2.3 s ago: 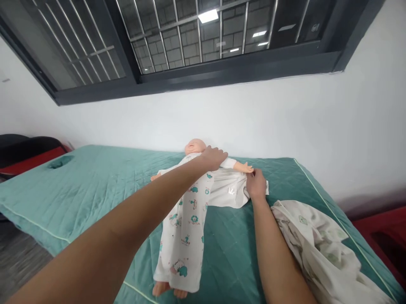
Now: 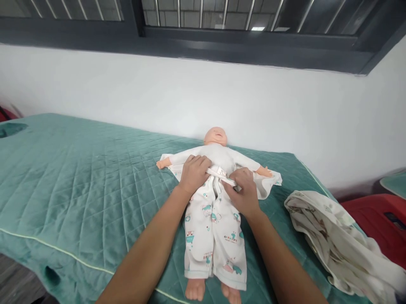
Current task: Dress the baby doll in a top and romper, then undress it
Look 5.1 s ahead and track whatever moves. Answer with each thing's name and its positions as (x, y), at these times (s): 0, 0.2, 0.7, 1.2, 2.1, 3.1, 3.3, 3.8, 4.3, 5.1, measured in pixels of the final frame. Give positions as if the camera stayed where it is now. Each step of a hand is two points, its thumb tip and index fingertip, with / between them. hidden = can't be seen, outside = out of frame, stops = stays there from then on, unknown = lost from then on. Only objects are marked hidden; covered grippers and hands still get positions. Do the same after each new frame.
white baby pants with teal print: (214, 221) (215, 223) (216, 226) (215, 232) (217, 216) (214, 229) (216, 228) (215, 222) (218, 234) (218, 246)
left hand: (208, 166)/(208, 168) (204, 166)/(205, 168) (197, 185)/(197, 188) (197, 183)/(197, 182) (201, 172)/(202, 171) (195, 192)/(199, 190) (198, 187)/(203, 183) (199, 189)/(203, 186) (198, 211)/(202, 206) (216, 268)/(212, 224)
right hand: (224, 180)/(230, 187) (224, 179)/(231, 187) (220, 178)/(229, 181) (226, 187)/(235, 195) (228, 192)/(234, 185) (229, 221)/(231, 231) (232, 206)/(231, 212) (230, 196)/(230, 201) (228, 214)/(228, 217) (222, 268)/(229, 243)

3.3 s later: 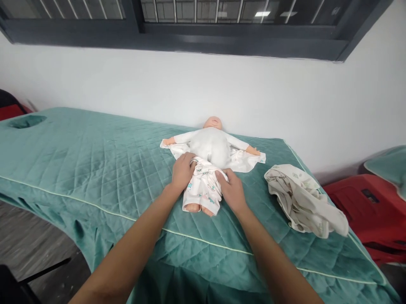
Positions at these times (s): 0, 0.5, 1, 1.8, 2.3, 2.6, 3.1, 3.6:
white baby pants with teal print: (204, 186) (204, 183) (205, 189) (204, 195) (199, 236) (200, 268) outside (193, 284)
left hand: (193, 161)/(196, 159) (193, 162)/(197, 160) (191, 177)/(195, 174) (202, 211)/(201, 183) (183, 246)/(199, 211) (161, 261)/(181, 225) (171, 243)/(169, 214) (155, 172)/(150, 179)
right hand: (217, 171)/(217, 177) (217, 164)/(217, 171) (213, 176)/(215, 180) (206, 210)/(213, 196) (212, 237)/(211, 221) (224, 236)/(234, 229) unknown

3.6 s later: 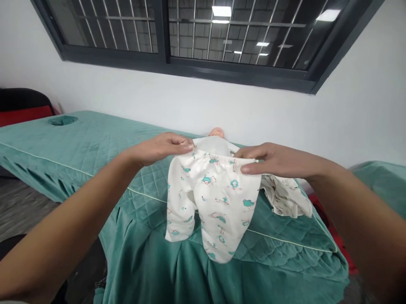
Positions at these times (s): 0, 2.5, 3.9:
baby doll: (214, 145) (184, 142) (149, 134)
white baby pants with teal print: (213, 196) hidden (181, 166)
white printed baby top: (238, 164) (238, 164) (216, 161)
left hand: (196, 149)/(188, 156) (173, 137)/(178, 144) (193, 171)/(198, 161)
right hand: (241, 170)/(249, 174) (191, 123)/(194, 127) (217, 144)/(218, 146)

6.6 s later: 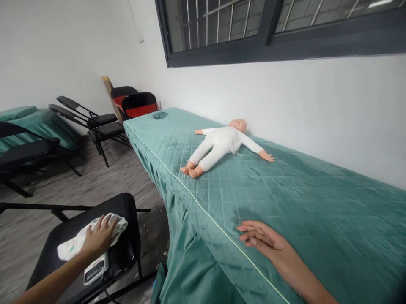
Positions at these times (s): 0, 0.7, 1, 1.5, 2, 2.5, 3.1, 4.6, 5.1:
white baby pants with teal print: (86, 237) (116, 246) (116, 246) (116, 246) (116, 246) (116, 246) (116, 246) hidden hidden
white printed baby top: (92, 234) (117, 240) (117, 240) (117, 240) (117, 240) (117, 240) (117, 240) hidden hidden
plain cream baby top: outside outside outside outside outside outside (346, 240) (323, 216) (329, 221)
cream garment with pale green print: hidden hidden hidden hidden hidden outside (386, 229) hidden hidden
left hand: (110, 237)/(118, 221) (197, 179)/(191, 166) (199, 174)/(193, 166) (204, 172)/(196, 166) (247, 212)/(246, 196) (344, 263)/(344, 244) (298, 209)/(292, 212) (274, 184)/(278, 181) (282, 190)/(281, 186)
right hand: (249, 234)/(241, 225) (256, 236)/(248, 225) (258, 237)/(249, 224) (260, 239)/(250, 225) outside outside (360, 210)/(354, 201) unknown

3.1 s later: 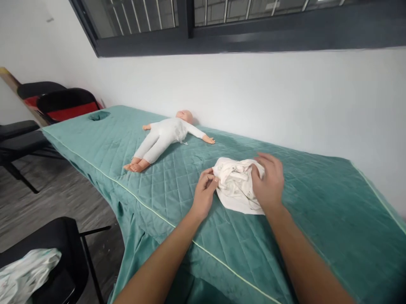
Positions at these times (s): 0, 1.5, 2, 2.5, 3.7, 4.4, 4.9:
plain cream baby top: (238, 190) (239, 179) (241, 182) (243, 182) hidden hidden (333, 253)
cream garment with pale green print: (249, 173) hidden outside outside outside stops
left hand: (219, 177)/(218, 182) (208, 162)/(210, 159) (212, 166)/(211, 162) (218, 167)/(218, 165) (266, 131)/(306, 117) (223, 115)/(280, 93) (215, 143)/(243, 128)

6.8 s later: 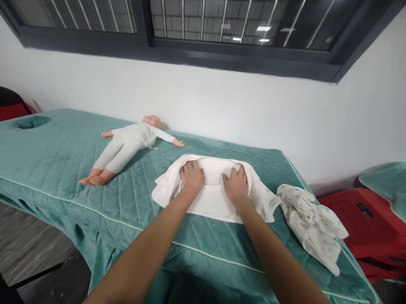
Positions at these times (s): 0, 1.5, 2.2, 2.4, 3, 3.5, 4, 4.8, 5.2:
plain cream baby top: (214, 187) (213, 177) (213, 176) (213, 176) (214, 178) (214, 178) (212, 180) (206, 180) (205, 179)
left hand: (200, 169)/(195, 163) (202, 156)/(196, 155) (204, 163)/(195, 157) (204, 167)/(196, 160) (198, 192)/(196, 192) (195, 192)/(190, 197) (192, 189)/(188, 195) (168, 162)/(166, 163) (158, 149)/(158, 148)
right hand: (225, 174)/(232, 170) (223, 164)/(232, 160) (218, 173)/(226, 165) (216, 178)/(224, 169) (224, 206)/(223, 195) (236, 199)/(237, 203) (239, 191)/(236, 192) (213, 166)/(224, 160) (215, 165)/(225, 161)

